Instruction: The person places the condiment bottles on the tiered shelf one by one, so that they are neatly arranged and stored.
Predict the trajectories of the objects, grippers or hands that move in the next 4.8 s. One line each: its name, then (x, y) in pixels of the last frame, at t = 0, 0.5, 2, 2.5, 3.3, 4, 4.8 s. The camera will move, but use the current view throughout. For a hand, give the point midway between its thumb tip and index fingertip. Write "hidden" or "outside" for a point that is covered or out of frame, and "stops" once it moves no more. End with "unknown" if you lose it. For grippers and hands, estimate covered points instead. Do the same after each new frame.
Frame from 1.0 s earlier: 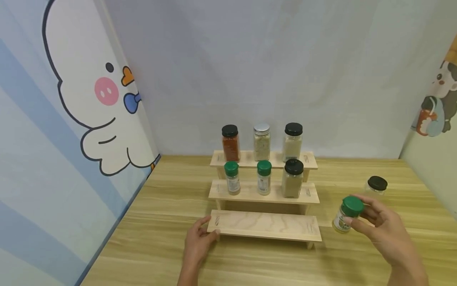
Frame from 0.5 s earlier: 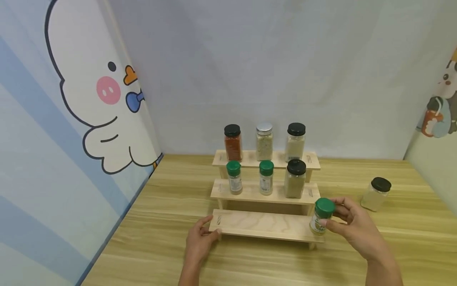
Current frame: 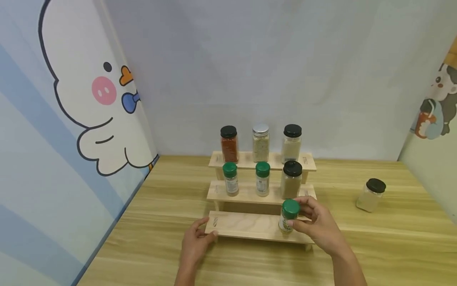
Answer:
small spice bottle with green cap: (288, 215) (262, 213) (246, 214) stops
right hand: (282, 208) (257, 206) (243, 206) (257, 206) (308, 203) (339, 197) (361, 194)

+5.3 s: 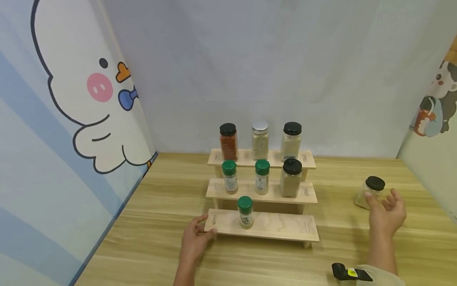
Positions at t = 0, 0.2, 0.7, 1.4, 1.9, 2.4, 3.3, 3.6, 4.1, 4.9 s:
black-lidded glass jar of pale powder: (370, 192) (370, 192) (370, 192) (369, 192) (367, 194) (369, 193) (358, 204) (344, 205) (319, 210) (284, 214)
right hand: (369, 188) (368, 186) (364, 186) (363, 186) (359, 186) (360, 187) (351, 196) (338, 197) (314, 202) (281, 205)

